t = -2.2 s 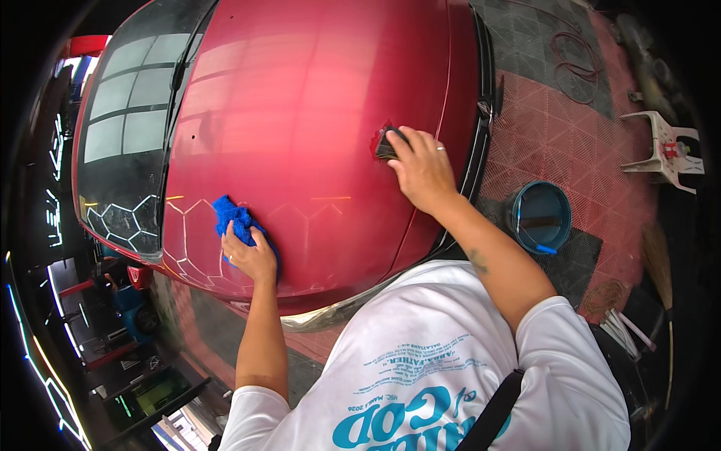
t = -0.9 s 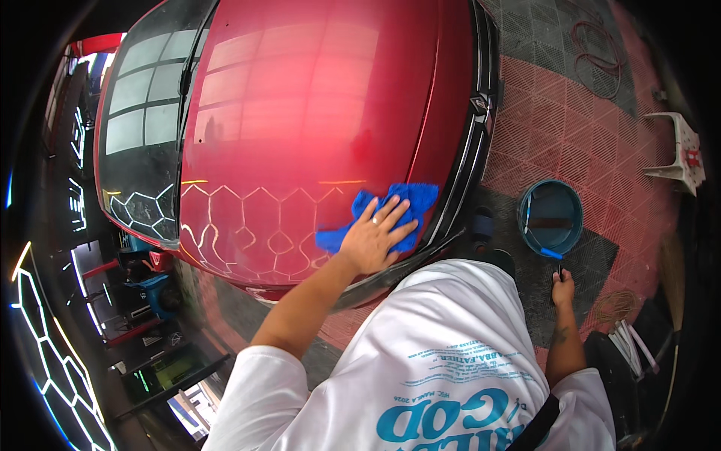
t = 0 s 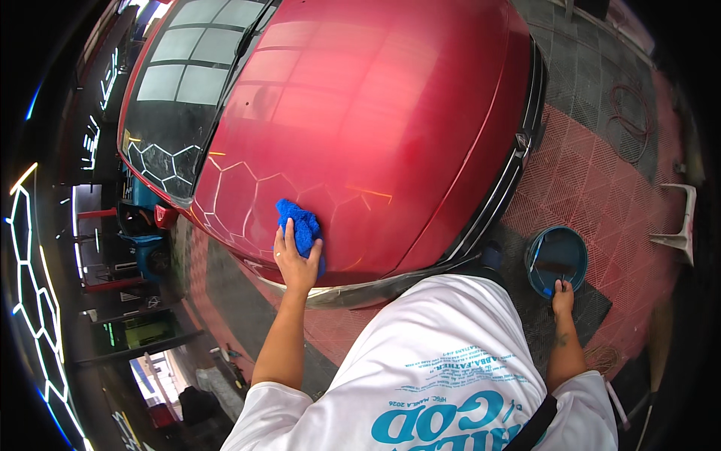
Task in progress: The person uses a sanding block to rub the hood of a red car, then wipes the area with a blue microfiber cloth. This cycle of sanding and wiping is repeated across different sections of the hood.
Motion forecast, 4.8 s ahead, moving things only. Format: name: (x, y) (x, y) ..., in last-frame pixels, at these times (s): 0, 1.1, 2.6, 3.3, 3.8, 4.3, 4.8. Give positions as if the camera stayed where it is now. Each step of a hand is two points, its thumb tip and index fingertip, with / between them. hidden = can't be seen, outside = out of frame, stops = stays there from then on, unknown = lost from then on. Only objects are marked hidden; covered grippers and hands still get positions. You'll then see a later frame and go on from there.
blue microfiber cloth: (301, 230) (293, 143) stops
black sanding block: (562, 283) (377, 149) (366, 140) (361, 135) (370, 143) (357, 127) (368, 142)
left hand: (323, 242)/(288, 218) (315, 146)/(295, 119) stops
right hand: (559, 279)/(561, 280) (374, 164)/(372, 141) (365, 151)/(357, 131) (364, 153)/(356, 134) (370, 156)/(362, 136) (361, 148)/(354, 127) (366, 152)/(358, 132)

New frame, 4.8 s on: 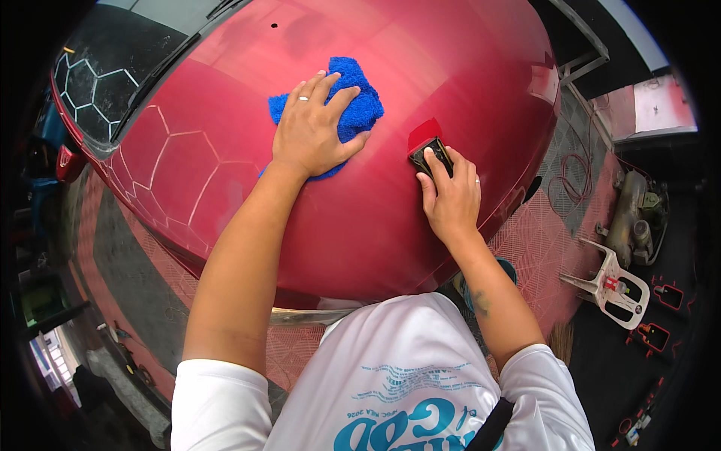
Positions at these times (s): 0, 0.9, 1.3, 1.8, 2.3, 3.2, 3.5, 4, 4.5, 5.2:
black sanding block: (430, 158) (430, 158) (431, 155) (434, 140) (433, 151) (424, 161) (425, 164) (431, 137) (430, 160) (433, 142)

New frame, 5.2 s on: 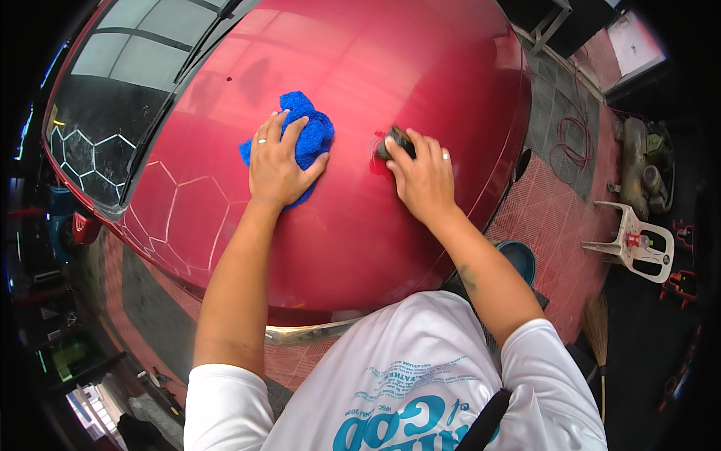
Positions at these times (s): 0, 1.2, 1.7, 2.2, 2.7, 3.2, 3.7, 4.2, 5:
blue microfiber cloth: (296, 142) (297, 140) (295, 142) (298, 141) (296, 142) (294, 141) (294, 142) (408, 192) (261, 219)
black sanding block: (395, 145) (394, 167) (387, 142) (395, 166) (396, 132) (392, 166) (487, 181) (542, 206) (528, 206)
left hand: (321, 153)/(303, 117) (322, 153)/(305, 118) (322, 153)/(306, 118) (323, 152)/(306, 118) (321, 153)/(303, 117) (319, 155)/(302, 119) (318, 156)/(299, 115) (422, 231)/(439, 192) (371, 181)/(348, 136)
right hand: (392, 169)/(389, 145) (390, 176)/(386, 152) (391, 173)/(386, 149) (391, 176)/(386, 152) (395, 160)/(393, 134) (386, 177)/(383, 152) (480, 191)/(493, 166) (540, 213)/(547, 193) (530, 204)/(531, 186)

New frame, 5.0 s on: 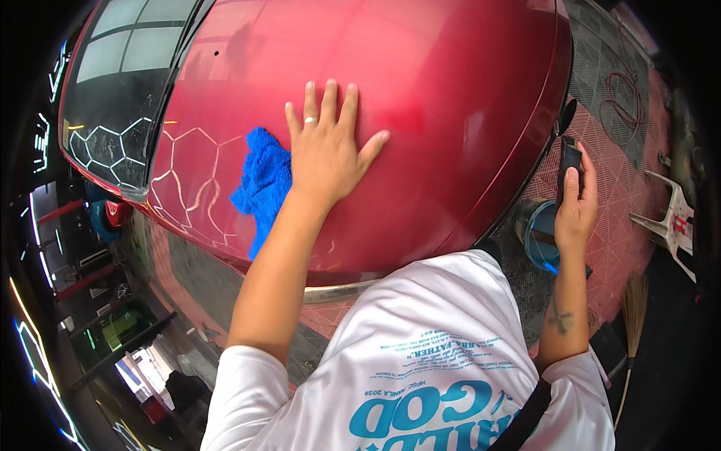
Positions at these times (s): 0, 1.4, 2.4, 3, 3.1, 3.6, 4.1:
blue microfiber cloth: (261, 187) (273, 160) (255, 110) stops
black sanding block: (570, 169) (413, 126) (416, 120) (407, 103) (408, 111) (407, 92) (420, 84)
left hand: (381, 135)/(349, 87) (305, 158)/(274, 146) (279, 106)/(249, 98) stops
right hand: (572, 167)/(575, 145) (423, 148)/(406, 111) (433, 132)/(396, 113) (423, 126)/(390, 105) (418, 125)/(387, 102) (423, 122)/(400, 95) (416, 109)/(408, 71)

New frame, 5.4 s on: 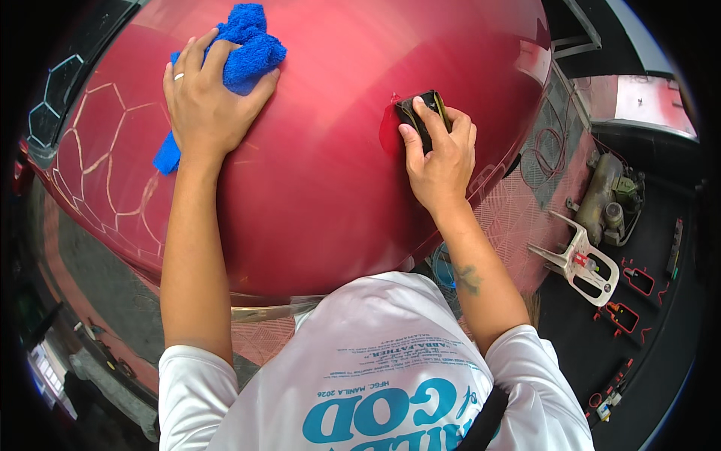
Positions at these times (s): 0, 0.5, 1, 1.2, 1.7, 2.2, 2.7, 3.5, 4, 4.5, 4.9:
blue microfiber cloth: (231, 68) (232, 68) (231, 66) (230, 67) (232, 65) (230, 64) (231, 65) (260, 59) (423, 207) (209, 190) (212, 206)
black sanding block: (421, 117) (420, 138) (415, 137) (414, 116) (413, 141) (421, 116) (420, 128) (519, 180) (545, 222) (527, 224) (530, 241)
left hand: (270, 72)/(236, 48) (267, 74)/(234, 50) (267, 74)/(234, 52) (267, 73)/(233, 50) (268, 75)/(234, 48) (267, 76)/(234, 50) (267, 75)/(233, 51) (298, 95)/(288, 39) (418, 244)/(441, 219) (272, 203)/(265, 159) (387, 171)/(388, 122)
right hand: (402, 144)/(415, 116) (402, 147)/(411, 120) (401, 151)/(408, 121) (400, 147)/(407, 120) (397, 151)/(403, 122) (406, 146)/(412, 120) (404, 147)/(410, 120) (503, 183)/(525, 164) (543, 218)/(557, 202) (520, 227)/(536, 210) (523, 242)/(539, 227)

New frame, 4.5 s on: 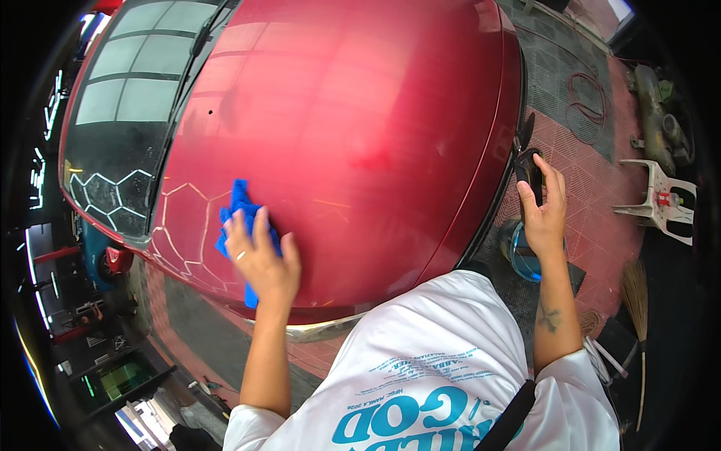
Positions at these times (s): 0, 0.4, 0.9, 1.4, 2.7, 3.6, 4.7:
blue microfiber cloth: (247, 235) (251, 244) (251, 244) (251, 244) (267, 207) (377, 257) (293, 293)
black sanding block: (530, 175) (551, 192) (538, 177) (541, 190) (557, 255) (554, 278) (524, 102)
left hand: (293, 235)/(273, 208) (380, 186)/(360, 149) (377, 187)/(342, 153) (379, 176)/(342, 146) (311, 213)/(270, 177) (390, 269)/(390, 253) (309, 302)/(293, 288)
right hand: (521, 181)/(533, 155) (542, 197)/(556, 172) (531, 182)/(543, 156) (534, 195)/(547, 170) (560, 248)/(568, 223) (556, 275)/(567, 252) (522, 106)/(532, 78)

